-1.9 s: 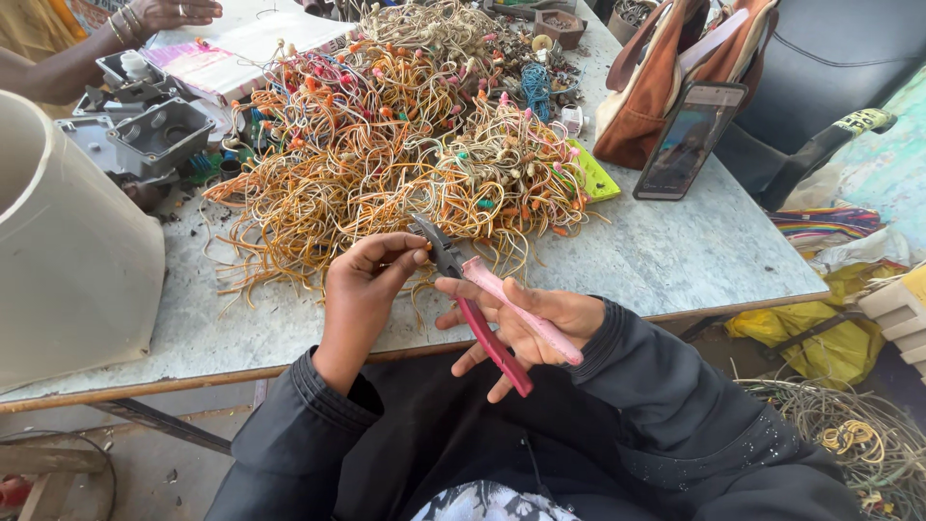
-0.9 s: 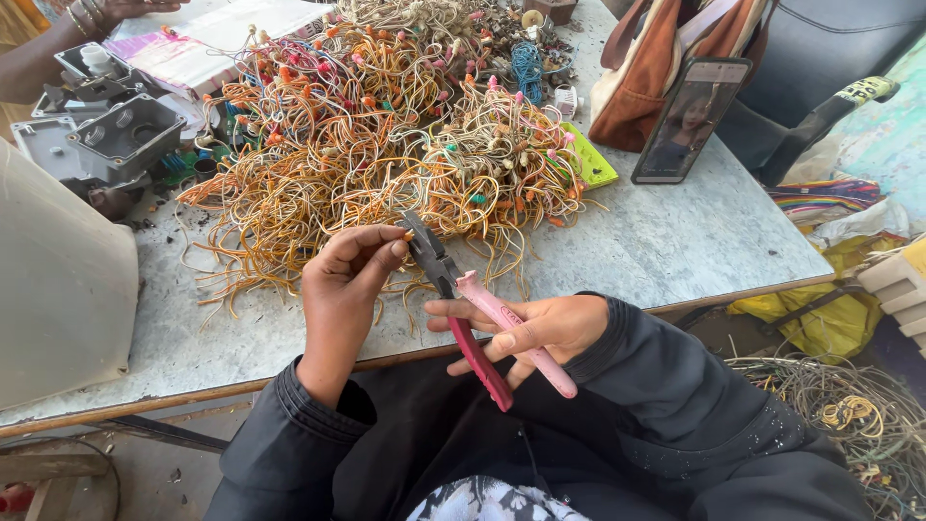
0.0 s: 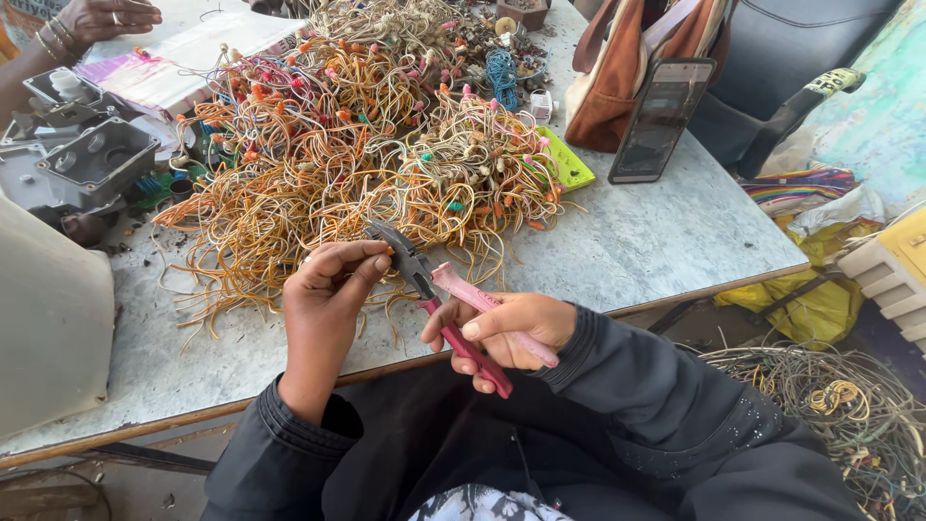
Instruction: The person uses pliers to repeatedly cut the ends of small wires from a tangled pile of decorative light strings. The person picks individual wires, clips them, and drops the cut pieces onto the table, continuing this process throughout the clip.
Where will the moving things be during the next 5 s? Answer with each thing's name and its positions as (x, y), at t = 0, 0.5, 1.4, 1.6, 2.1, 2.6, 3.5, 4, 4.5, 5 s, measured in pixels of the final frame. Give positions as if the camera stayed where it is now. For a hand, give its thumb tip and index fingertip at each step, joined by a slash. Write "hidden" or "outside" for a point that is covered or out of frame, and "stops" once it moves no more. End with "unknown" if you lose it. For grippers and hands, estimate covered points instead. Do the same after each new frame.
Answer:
pliers with pink and red handles: (438, 297) (438, 292) (511, 335) (511, 343) (499, 357) (455, 363) (453, 394) (447, 386) stops
left hand: (383, 262)/(383, 247) (383, 261)/(383, 246) (114, 278)/(104, 225) (234, 265)/(230, 209) (390, 292)/(410, 257) (401, 271)/(404, 253) (516, 254)/(505, 227) (417, 220)/(417, 201) (380, 196)/(377, 187) (380, 203)/(387, 194)
right hand: (470, 333)/(430, 332) (455, 329)/(432, 341) (567, 394)/(501, 386) (579, 410)/(499, 401) (584, 431)/(485, 425) (499, 425)/(431, 413) (516, 468)/(455, 471) (505, 455)/(448, 458) (495, 450)/(440, 453) (494, 449)/(430, 462)

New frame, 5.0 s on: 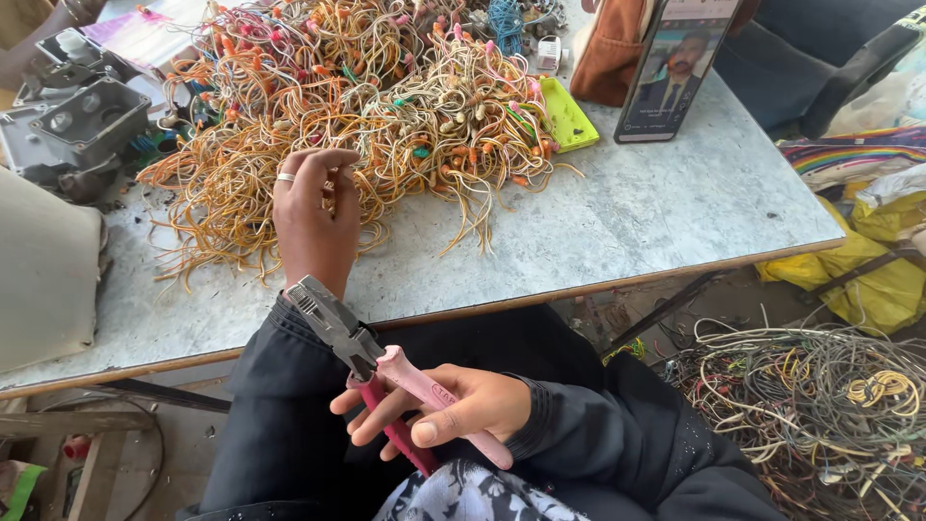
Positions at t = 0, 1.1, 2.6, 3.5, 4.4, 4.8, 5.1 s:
pliers with pink and red handles: (379, 369) (370, 371) (391, 354) (383, 347) (384, 335) (378, 330) (385, 328)
short yellow wire with orange cap: hidden hidden (340, 180) (334, 252) (335, 260) (341, 273) (351, 275)
left hand: (343, 168)/(350, 159) (350, 190)/(360, 176) (349, 178)/(336, 161) (311, 278)/(311, 267) (323, 270)/(319, 261) (339, 283)/(337, 270) (337, 284)/(338, 270)
right hand: (419, 435)/(365, 439) (412, 440)/(371, 441) (422, 403)/(372, 404) (402, 395)/(368, 380) (416, 369)/(375, 365) (412, 358)/(369, 352) (417, 359)/(372, 347)

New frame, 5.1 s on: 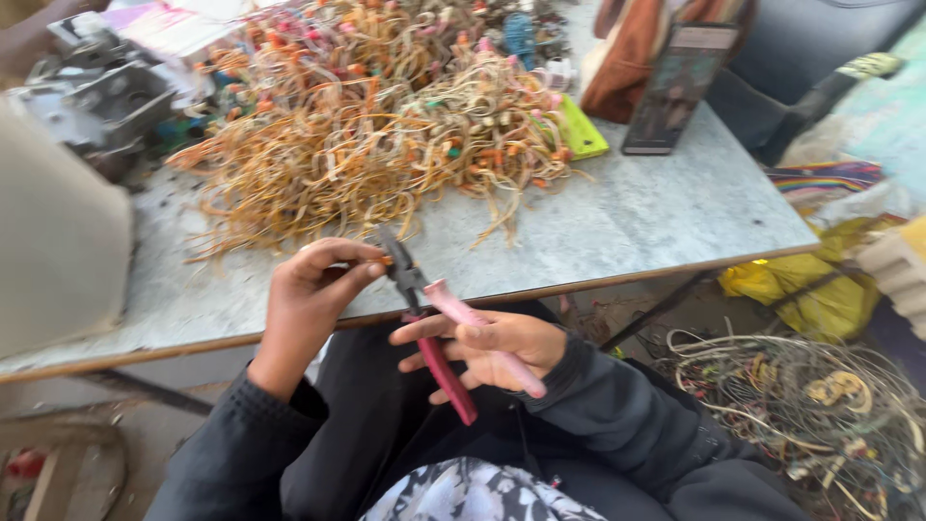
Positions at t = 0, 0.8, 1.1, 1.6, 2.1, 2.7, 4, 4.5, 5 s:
pliers with pink and red handles: (428, 305) (464, 303) (449, 324) (445, 324) (440, 321) (443, 319) (452, 317) (444, 327) (435, 317)
short yellow wire with orange cap: (388, 259) (373, 242) (378, 237) (384, 237) (386, 242) (386, 250) (363, 239) (401, 235) (393, 261)
left hand: (374, 267)/(375, 255) (360, 254)/(354, 246) (366, 255)/(358, 251) (366, 256)/(367, 238) (366, 261)/(364, 244) (371, 261)/(369, 252) (343, 254)/(337, 242) (371, 260)/(370, 240) (377, 264)/(377, 256)
right hand: (466, 330)/(410, 327) (489, 340)/(445, 337) (488, 368)/(434, 370) (475, 355)/(428, 355) (470, 351)/(423, 344) (475, 352)/(427, 344) (483, 356)/(431, 351) (485, 352)/(430, 351) (472, 355)/(421, 340)

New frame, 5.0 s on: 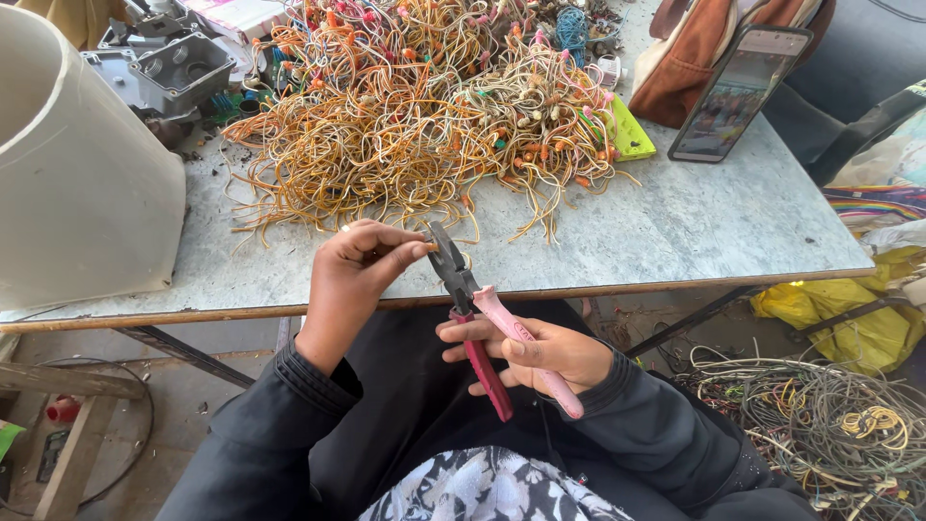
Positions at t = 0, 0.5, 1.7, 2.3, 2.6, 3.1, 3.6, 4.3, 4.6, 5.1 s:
pliers with pink and red handles: (475, 305) (470, 303) (477, 297) (551, 233) (560, 225) (555, 223) (564, 237) (562, 227) stops
left hand: (420, 248)/(420, 240) (426, 259)/(428, 252) (432, 243)/(427, 231) outside (9, 127)/outside (455, 199)/(463, 168) (429, 192)/(449, 176) (486, 156)/(488, 129) (487, 156)/(486, 143) (479, 138)/(481, 123)
right hand: (511, 347)/(456, 328) (498, 337)/(452, 324) (495, 323)/(462, 338) (590, 259)/(528, 227) (578, 268)/(529, 228) (572, 264)/(527, 226) (575, 284)/(538, 245) stops

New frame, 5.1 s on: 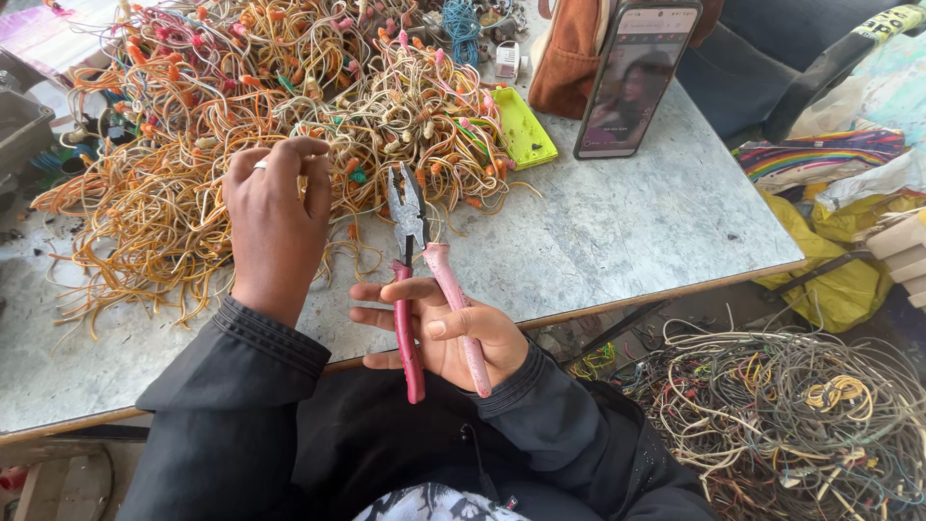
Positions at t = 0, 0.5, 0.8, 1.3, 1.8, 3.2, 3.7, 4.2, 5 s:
pliers with pink and red handles: (420, 268) (406, 296) (386, 338) (337, 353) (326, 345) (351, 342) (348, 363) (405, 337) (466, 275)
short pale wire with small cap: (330, 156) (319, 215) (259, 243) (279, 273) (286, 294) (303, 294) hidden hidden hidden
left hand: (324, 167)/(321, 151) (308, 226)/(298, 211) (252, 259)/(243, 242) (271, 298)/(263, 279) (280, 309)/(271, 290) (292, 307)/(284, 289) (85, 292)/(71, 276) outside (354, 249)/(352, 246)
right hand: (434, 333)/(385, 294) (429, 363)/(372, 327) (427, 405)/(360, 379) (372, 405)/(329, 374) (344, 398)/(320, 380) (363, 376)/(344, 402) (359, 410)/(332, 419) (444, 409)/(392, 427) (486, 333)/(431, 339)

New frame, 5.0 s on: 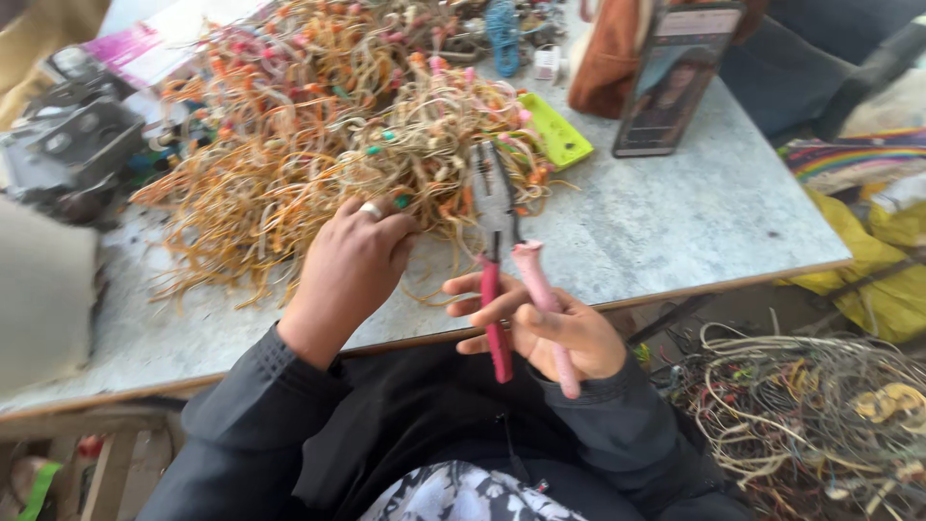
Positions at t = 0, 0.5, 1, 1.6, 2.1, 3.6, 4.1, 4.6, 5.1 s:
pliers with pink and red handles: (509, 260) (485, 274) (465, 287) (419, 341) (421, 339) (426, 326) (419, 331) (432, 319) (420, 332)
short yellow wire with orange cap: hidden hidden hidden (367, 239) (385, 277) hidden hidden hidden hidden
left hand: (405, 239)/(403, 236) (396, 245)/(391, 237) (391, 260)/(399, 238) (348, 246)/(347, 229) (372, 282)/(370, 272) (271, 269)/(267, 253) (180, 252)/(176, 223) (395, 220)/(420, 202) (431, 217)/(402, 214)
right hand: (528, 314)/(476, 319) (503, 323)/(457, 337) (481, 336)/(441, 349) (453, 369)/(397, 380) (445, 370)/(400, 376) (443, 339)/(410, 368) (435, 354)/(400, 376) (448, 335)/(400, 353) (431, 341)/(387, 364)

